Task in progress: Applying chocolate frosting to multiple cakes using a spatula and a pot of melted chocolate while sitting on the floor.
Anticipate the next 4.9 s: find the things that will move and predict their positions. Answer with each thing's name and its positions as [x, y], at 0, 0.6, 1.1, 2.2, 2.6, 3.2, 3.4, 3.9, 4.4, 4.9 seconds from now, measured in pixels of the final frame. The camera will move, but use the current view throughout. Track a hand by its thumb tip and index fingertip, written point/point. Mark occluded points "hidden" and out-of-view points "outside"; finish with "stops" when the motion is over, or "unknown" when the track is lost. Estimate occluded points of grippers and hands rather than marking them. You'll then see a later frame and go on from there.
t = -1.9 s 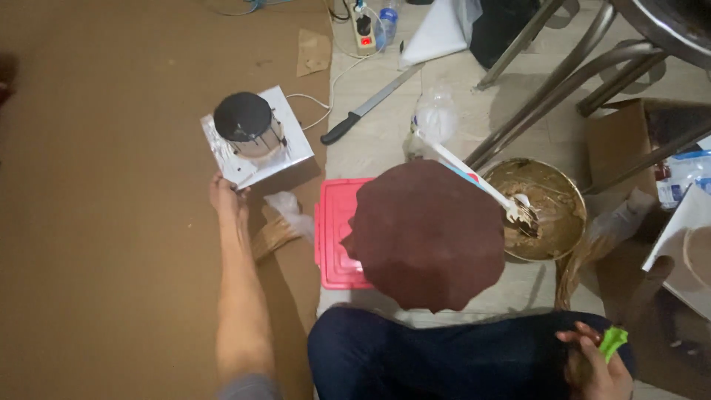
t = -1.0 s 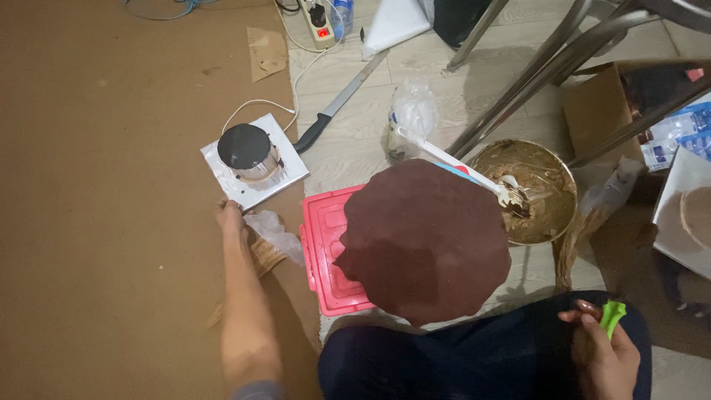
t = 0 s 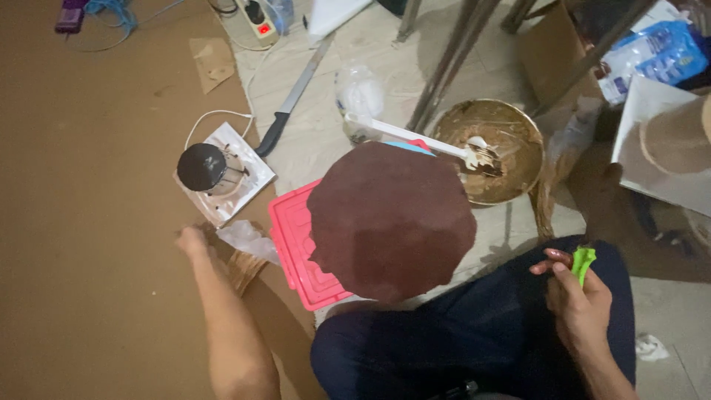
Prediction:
tan frosted cake on silver board: [678, 139] [678, 139] [673, 122] [420, 218] stops
green-handled spatula: [585, 251] outside outside [596, 222] outside outside outside outside [700, 292] outside
metal pot of melted chocolate: hidden hidden hidden outside outside outside [703, 106] [654, 228] [651, 225] [654, 221]
left hand: [188, 229]/[193, 225] [534, 213]/[527, 194] [596, 164]/[589, 151] [423, 253]/[400, 228] outside outside [541, 166]/[540, 161] [560, 277]/[557, 280] stops
right hand: [559, 268]/[551, 254] outside outside [596, 254]/[601, 233] outside outside outside outside outside outside

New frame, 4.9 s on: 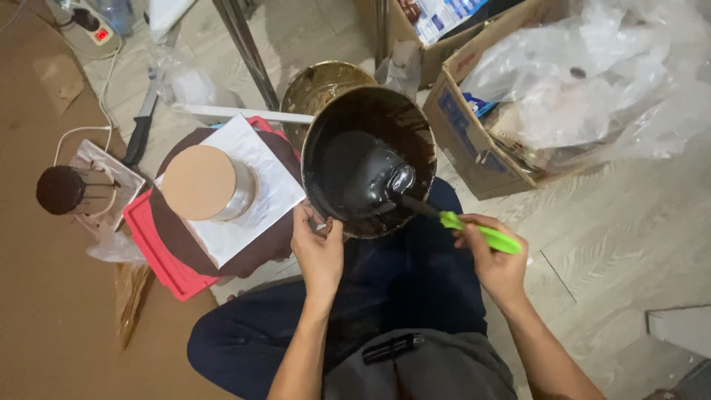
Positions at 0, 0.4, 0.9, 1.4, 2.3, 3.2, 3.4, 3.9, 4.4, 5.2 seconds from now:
green-handled spatula: [451, 220] [445, 228] [443, 218] [422, 192] [213, 171] [220, 147] [218, 149] [215, 152] [210, 153] [207, 169]
metal pot of melted chocolate: [369, 162] [366, 163] [365, 170] [319, 140] [54, 162] [25, 180] [23, 183] [8, 196] [12, 196] [27, 176]
left hand: [329, 223]/[321, 224] [329, 221]/[319, 221] [329, 228]/[319, 229] [281, 213]/[263, 219] [78, 230]/[50, 237] [38, 229]/[10, 238] [36, 229]/[8, 237] [19, 228]/outside [21, 235]/outside [26, 224]/[11, 235]
right hand: [467, 228]/[461, 218] [461, 235]/[453, 229] [466, 219]/[460, 213] [451, 188]/[446, 181] [223, 169]/[212, 163] [233, 147]/[229, 136] [233, 150]/[228, 138] [230, 153]/[226, 141] [226, 154]/[223, 141] [230, 194]/[213, 177]

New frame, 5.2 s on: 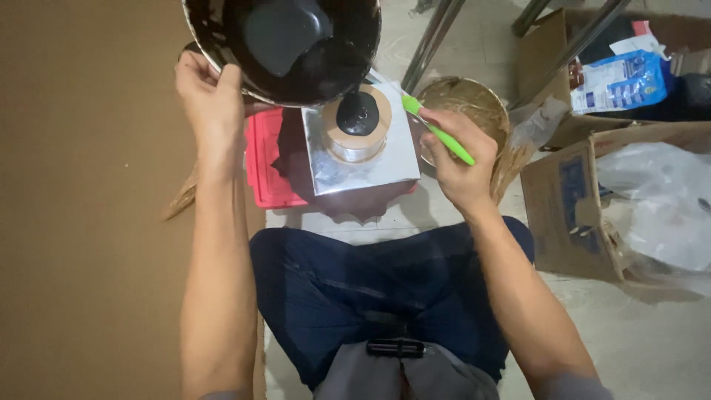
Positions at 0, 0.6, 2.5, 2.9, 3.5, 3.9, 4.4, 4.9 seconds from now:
green-handled spatula: [413, 107] [437, 124] [433, 160] [436, 138] [413, 152] [415, 159] [435, 132] [407, 121]
metal pot of melted chocolate: [282, 27] [279, 27] outside hidden hidden hidden hidden hidden
dark brown cake turntable: [347, 156] [347, 156] [347, 156] [347, 156] [347, 156] [360, 138] stops
left hand: [226, 67]/[214, 69] [222, 67]/[215, 64] outside outside [299, 156]/[294, 144] [313, 164]/[306, 147] [330, 194]/[322, 187] [327, 190]/[319, 172]
right hand: [413, 139]/[415, 116] [465, 128]/[457, 116] [440, 165]/[432, 149] [459, 155]/[449, 142] [430, 210]/[428, 169] [418, 194]/[420, 181] [435, 150]/[440, 126] [425, 137]/[413, 125]

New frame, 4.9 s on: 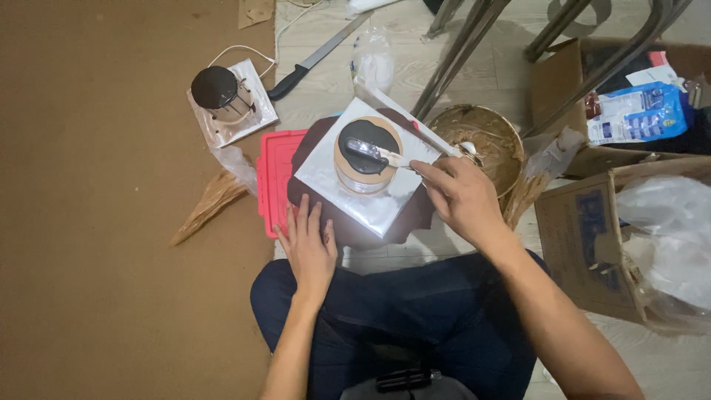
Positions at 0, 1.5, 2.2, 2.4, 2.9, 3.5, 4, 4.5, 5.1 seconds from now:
green-handled spatula: [409, 163] [413, 153] [412, 159] [412, 159] [411, 162] [410, 165] [410, 167] [416, 160] [407, 180]
left hand: [328, 223]/[320, 206] [317, 214]/[311, 194] [351, 253]/[340, 229] [361, 261]/[353, 235] [398, 261]/[393, 234] [438, 226]/[431, 200] [441, 180]/[429, 148] [397, 249]/[393, 232] [346, 252]/[335, 234]
right hand: [426, 180]/[415, 167] [423, 164]/[418, 152] [424, 170]/[418, 158] [425, 171]/[418, 159] [422, 173]/[418, 162] [421, 177]/[415, 164] [424, 178]/[417, 166] [428, 172]/[421, 157] [416, 196]/[408, 183]

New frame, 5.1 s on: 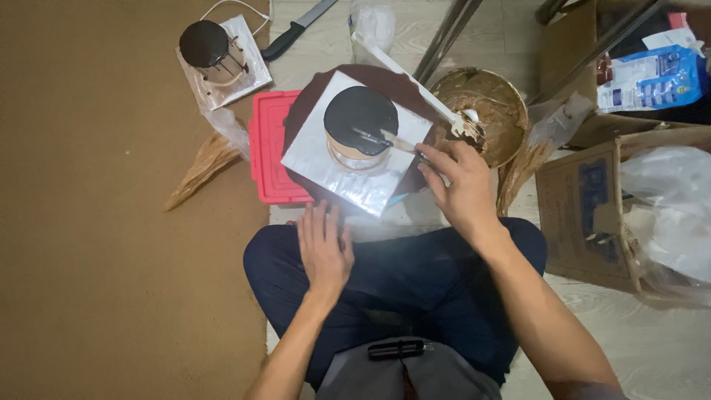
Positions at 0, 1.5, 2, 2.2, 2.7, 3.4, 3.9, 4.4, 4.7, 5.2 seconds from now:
green-handled spatula: [412, 148] [421, 152] [419, 164] [418, 166] [411, 161] [431, 167] [426, 152] [430, 162] [425, 159] [461, 150]
left hand: [346, 223]/[336, 205] [417, 228]/[411, 201] [437, 215]/[432, 188] stops
right hand: [421, 165]/[413, 151] [428, 165]/[424, 150] [423, 178]/[421, 162] [425, 180]/[422, 165] [415, 176]/[415, 158] [436, 179]/[437, 162] [432, 163]/[430, 147] [435, 177]/[432, 161] [431, 171]/[429, 157] [469, 165]/[467, 149]

